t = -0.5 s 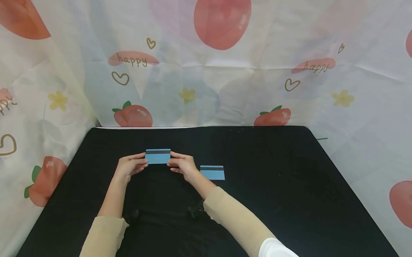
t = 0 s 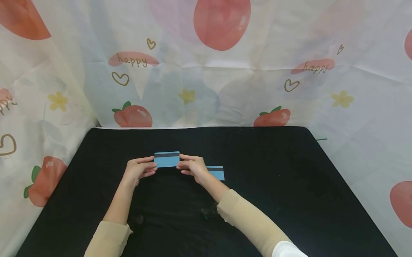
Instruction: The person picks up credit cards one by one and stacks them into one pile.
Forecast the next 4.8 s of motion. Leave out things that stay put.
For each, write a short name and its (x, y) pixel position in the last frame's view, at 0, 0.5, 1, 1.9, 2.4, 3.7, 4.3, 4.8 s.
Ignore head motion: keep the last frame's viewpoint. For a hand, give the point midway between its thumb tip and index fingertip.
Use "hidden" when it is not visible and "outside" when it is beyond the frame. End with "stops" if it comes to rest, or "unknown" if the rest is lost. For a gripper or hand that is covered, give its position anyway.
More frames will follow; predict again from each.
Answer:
blue credit card with black stripe: (167, 159) (178, 163) (191, 165) (207, 169) (211, 171) stops
left hand: (162, 160) (174, 163) (187, 164) (203, 167) (208, 169) (210, 172) stops
right hand: (186, 158) (197, 162) (210, 164) (226, 168) (230, 171) stops

